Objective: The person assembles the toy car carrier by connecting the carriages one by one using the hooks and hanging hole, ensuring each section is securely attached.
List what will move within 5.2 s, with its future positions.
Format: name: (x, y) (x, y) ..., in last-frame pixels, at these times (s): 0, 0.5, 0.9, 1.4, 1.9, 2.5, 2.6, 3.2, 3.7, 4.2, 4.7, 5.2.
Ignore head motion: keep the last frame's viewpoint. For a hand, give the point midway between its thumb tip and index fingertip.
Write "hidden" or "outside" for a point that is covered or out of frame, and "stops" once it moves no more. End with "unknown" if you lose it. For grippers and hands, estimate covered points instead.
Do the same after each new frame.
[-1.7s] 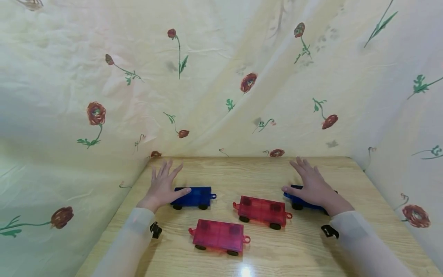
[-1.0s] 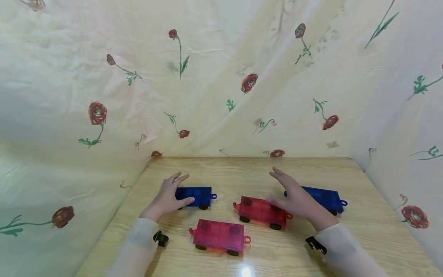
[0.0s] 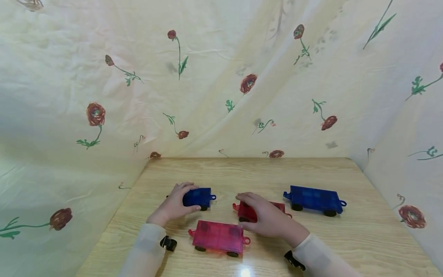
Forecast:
blue toy carriage: (192, 198) (192, 198) (192, 197) (191, 197) (190, 197) (184, 196) (183, 196) (181, 195) (179, 194) (183, 198) stops
pinkish-red toy carriage: (219, 237) (219, 237) (218, 237) (219, 237) (220, 234) (221, 227) (221, 226) (222, 216) (224, 210) (225, 205) stops
red toy carriage: (262, 212) (262, 212) (262, 212) (262, 212) (262, 212) (263, 209) (262, 209) (266, 207) (269, 205) stops
left hand: (207, 197) (206, 200) (205, 200) (205, 200) (202, 201) (197, 199) (196, 199) (194, 198) (192, 197) (195, 200) stops
right hand: (243, 211) (231, 232) (230, 242) (231, 244) (232, 240) (232, 231) (232, 230) (233, 221) (235, 214) stops

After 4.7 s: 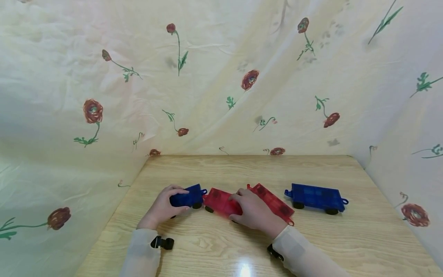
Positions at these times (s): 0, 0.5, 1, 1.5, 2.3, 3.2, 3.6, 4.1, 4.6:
blue toy carriage: (183, 197) (183, 197) (182, 197) (182, 197) (178, 200) (175, 200) stops
left hand: (196, 200) (196, 200) (194, 199) (194, 200) (190, 204) (190, 195) (207, 192) (229, 199) (238, 206)
right hand: (235, 209) (235, 209) (236, 209) (236, 209) (237, 208) (253, 199) (268, 200) (274, 208) (275, 210)

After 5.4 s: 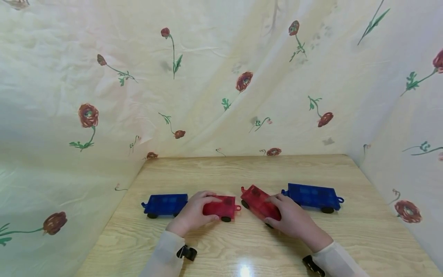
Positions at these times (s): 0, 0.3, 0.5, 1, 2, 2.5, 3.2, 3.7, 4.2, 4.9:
blue toy carriage: (166, 205) (164, 205) (163, 205) (162, 205) (158, 206) stops
pinkish-red toy carriage: (214, 206) (212, 207) (211, 207) (210, 207) (205, 204) (205, 203) (206, 205) stops
red toy carriage: (264, 205) (262, 206) (262, 206) (262, 207) (260, 211) (258, 213) stops
left hand: (228, 209) (226, 210) (225, 210) (224, 210) (218, 208) (217, 207) (218, 209) (218, 211) stops
right hand: (271, 211) (271, 212) (271, 212) (271, 212) (269, 215) (268, 217) stops

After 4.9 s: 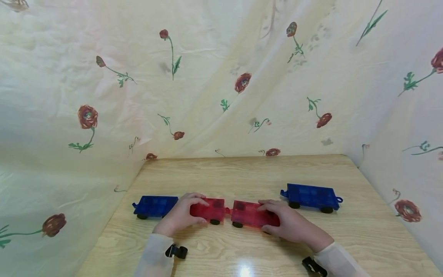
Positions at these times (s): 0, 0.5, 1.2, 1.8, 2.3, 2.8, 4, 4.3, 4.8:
blue toy carriage: (156, 207) (154, 207) (155, 207) (155, 207) (155, 207) (155, 207) (148, 206) stops
pinkish-red toy carriage: (204, 209) (201, 209) (201, 209) (201, 209) (201, 209) (201, 209) (191, 213) stops
red toy carriage: (255, 215) (252, 215) (253, 216) (253, 216) (253, 216) (253, 216) (242, 222) (240, 221) (239, 219)
blue toy carriage: (311, 197) (311, 197) (312, 195) (312, 196) (311, 197) (311, 198) (297, 204) (296, 205) (292, 207)
left hand: (215, 213) (213, 212) (230, 197) (261, 208) (270, 217) (269, 219) (258, 223) (255, 222) (252, 219)
right hand: (266, 219) (277, 209) (304, 192) (311, 194) (311, 197) (311, 198) (299, 204) unknown

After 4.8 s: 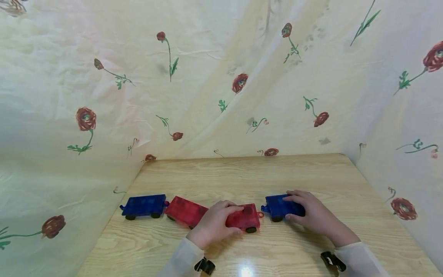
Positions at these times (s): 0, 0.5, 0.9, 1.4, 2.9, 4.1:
blue toy carriage: (144, 206) (144, 206) (144, 206) (144, 206) (144, 206) (155, 207)
pinkish-red toy carriage: (188, 212) (186, 212) (186, 212) (186, 212) (188, 212) (201, 212)
red toy carriage: (237, 219) (234, 214) (235, 214) hidden (237, 216) (254, 212)
blue toy carriage: (290, 206) (288, 208) (286, 209) (285, 209) (289, 209) (306, 207)
right hand: (292, 207) (290, 209) (287, 210) (287, 211) (291, 211) (310, 209)

